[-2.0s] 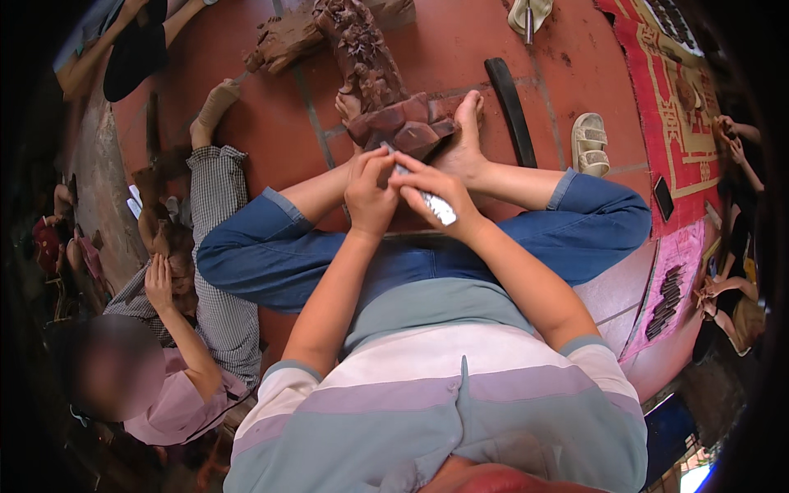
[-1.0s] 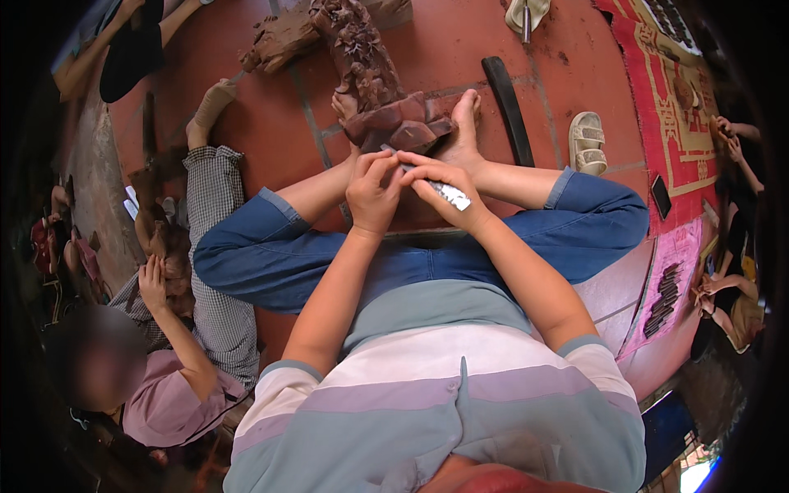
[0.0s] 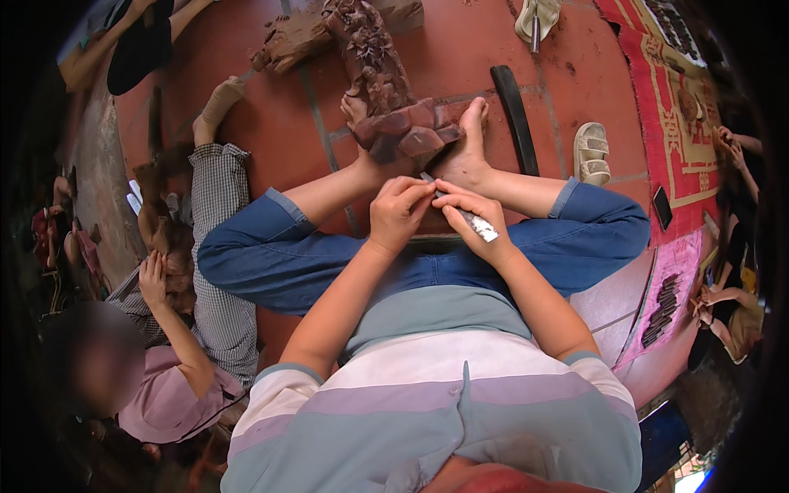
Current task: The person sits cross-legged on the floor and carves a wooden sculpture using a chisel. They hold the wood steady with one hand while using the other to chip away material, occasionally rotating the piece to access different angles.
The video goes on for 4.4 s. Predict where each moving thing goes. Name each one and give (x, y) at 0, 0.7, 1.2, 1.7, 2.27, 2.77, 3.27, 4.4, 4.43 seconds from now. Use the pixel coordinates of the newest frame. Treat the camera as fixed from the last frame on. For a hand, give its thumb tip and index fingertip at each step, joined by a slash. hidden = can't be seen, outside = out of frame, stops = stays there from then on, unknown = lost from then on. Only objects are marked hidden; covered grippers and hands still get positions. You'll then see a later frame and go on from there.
flat metal chisel: (460, 208) (433, 180) (426, 188) (426, 199) (446, 180) (443, 152) (446, 145) (462, 146) (459, 145)
left hand: (429, 195)/(428, 187) (407, 188)/(413, 181) (396, 165)/(423, 164) (410, 171)/(434, 163) (417, 170)/(447, 171) (428, 184)/(405, 155) (447, 191)/(414, 140) (457, 198)/(423, 139) (454, 193)/(416, 138)
right hand: (448, 210)/(440, 203) (414, 174)/(406, 159) (411, 181)/(407, 170) (409, 177)/(408, 164) (423, 178)/(426, 169) (426, 154)/(431, 151) (429, 148)/(433, 146) stops

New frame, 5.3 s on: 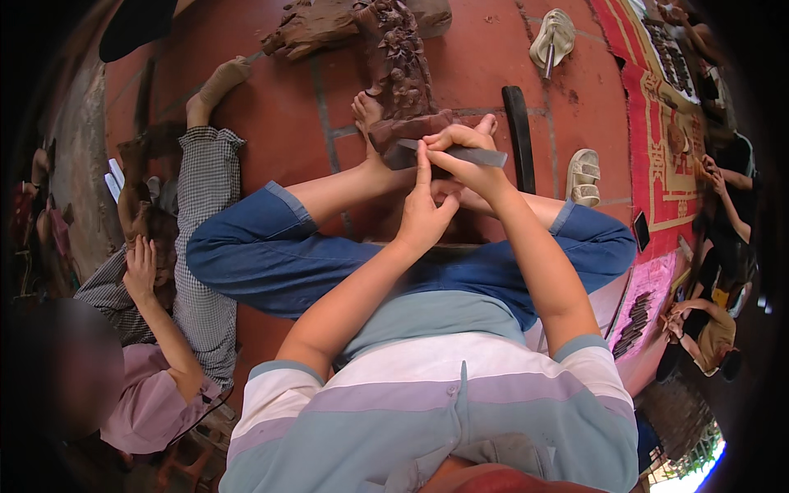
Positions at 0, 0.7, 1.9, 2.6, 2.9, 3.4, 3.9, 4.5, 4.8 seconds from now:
flat metal chisel: (454, 153) (455, 156) (459, 166) (443, 164) (447, 164) (459, 170) (438, 153) (465, 164) (470, 164)
left hand: (454, 198)/(418, 145) (454, 201)/(414, 147) (445, 206)/(416, 151) (441, 206)/(407, 152) (443, 202)/(411, 149) (442, 207)/(416, 153) (441, 197)/(401, 146) (444, 201)/(416, 146) (446, 202)/(421, 149)
right hand: (436, 156)/(441, 153) (432, 159)/(440, 158) (431, 161)/(441, 168) (425, 165)/(433, 163) (424, 163)/(433, 167) (428, 166)/(437, 165) (419, 156)/(427, 154) (431, 160)/(443, 163) (437, 162)/(447, 162)

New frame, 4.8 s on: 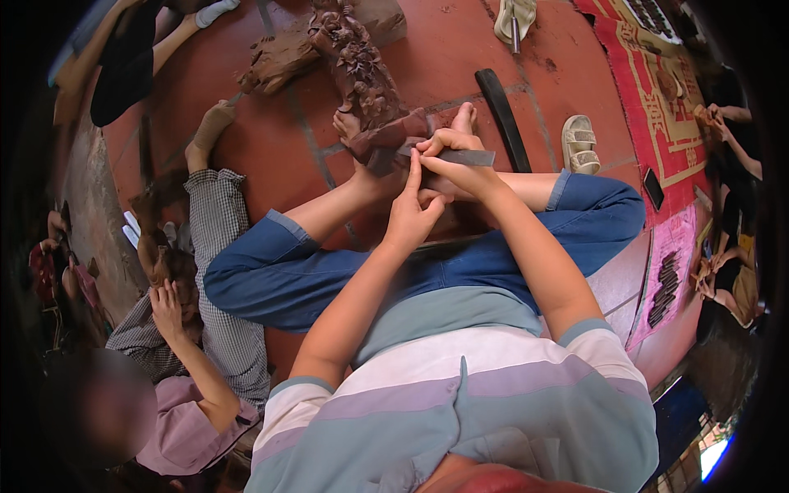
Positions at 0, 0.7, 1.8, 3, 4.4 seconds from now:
flat metal chisel: (449, 154) (450, 143) (458, 138) (535, 159) (517, 154)
dark carved wooden sculpture: (366, 85) (366, 85) (366, 85) (366, 85) (340, 101)
left hand: (435, 196)/(399, 150) (439, 193)/(400, 143) (410, 199)/(398, 164) (397, 200)/(388, 164) (305, 104)/(317, 103)
right hand: (414, 160)/(424, 157) (418, 149)/(427, 148) (420, 144)/(427, 144) (511, 146)/(512, 147) (506, 139)/(490, 136)

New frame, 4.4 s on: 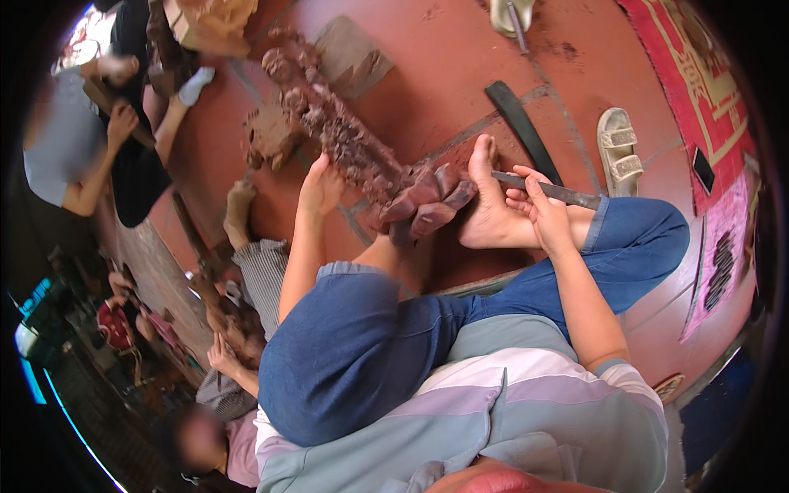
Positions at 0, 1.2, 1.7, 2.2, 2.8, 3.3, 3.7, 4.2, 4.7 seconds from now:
flat metal chisel: (546, 190) (533, 185) (510, 195) (494, 206) (503, 181) (490, 194) (481, 187) (466, 181) (482, 180)
dark carved wooden sculpture: (355, 148) (358, 145) (361, 146) (362, 145) (359, 137) (348, 128) stops
left hand: (320, 163)/(335, 149) (325, 136)/(342, 126) (325, 130)/(337, 118) (335, 122)/(339, 117) (328, 114)/(341, 121) (342, 102)/(329, 103) (343, 111)/(308, 108) (339, 112)/(311, 107) (336, 112)/(309, 107)
right hand: (531, 176)/(515, 169) (521, 168)/(503, 160) (476, 195)/(475, 185) (449, 203)/(459, 199) (473, 170)/(475, 170) (466, 184)/(470, 180) (465, 177)/(468, 172) (453, 174)/(463, 171) (456, 174)/(463, 171)

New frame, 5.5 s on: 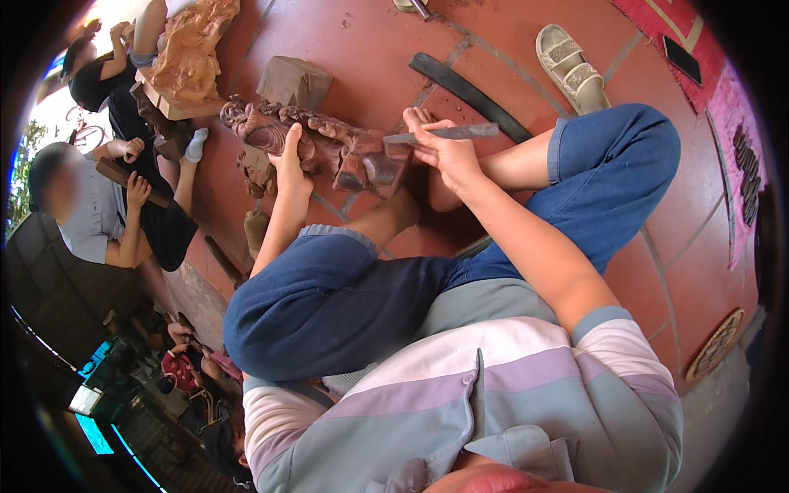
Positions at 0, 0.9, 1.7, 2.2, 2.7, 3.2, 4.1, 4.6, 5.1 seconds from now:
flat metal chisel: (441, 133) (431, 135) (424, 133) (439, 129) (419, 130) (440, 126) (438, 128) (417, 126) (422, 121)
right hand: (408, 132)/(413, 130) (404, 133)/(410, 131) (403, 128)/(406, 128) (411, 126)/(410, 121) (403, 129)/(408, 127) (410, 122)/(413, 122) (407, 121)/(409, 123) (397, 126)/(399, 122) (393, 121)/(396, 118)

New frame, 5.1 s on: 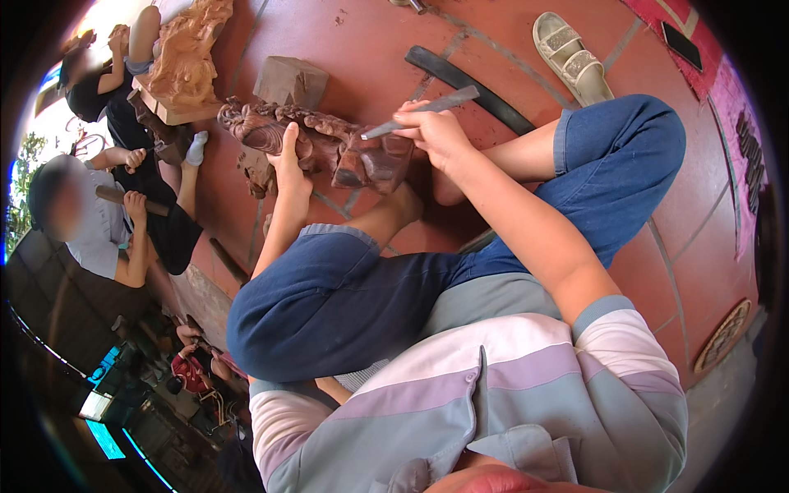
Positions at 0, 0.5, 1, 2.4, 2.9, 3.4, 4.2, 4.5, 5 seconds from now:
flat metal chisel: (420, 113) (418, 122) (436, 118) (420, 119) (444, 118) (416, 117) (427, 115) (434, 118) (416, 115)
right hand: (391, 114)/(394, 111) (396, 125)/(397, 119) (401, 119)/(406, 111) (401, 121)/(406, 117) (410, 116)/(413, 114) (399, 117)/(404, 115) (400, 116)/(403, 115) (408, 115)/(411, 114) (399, 116)/(401, 113)

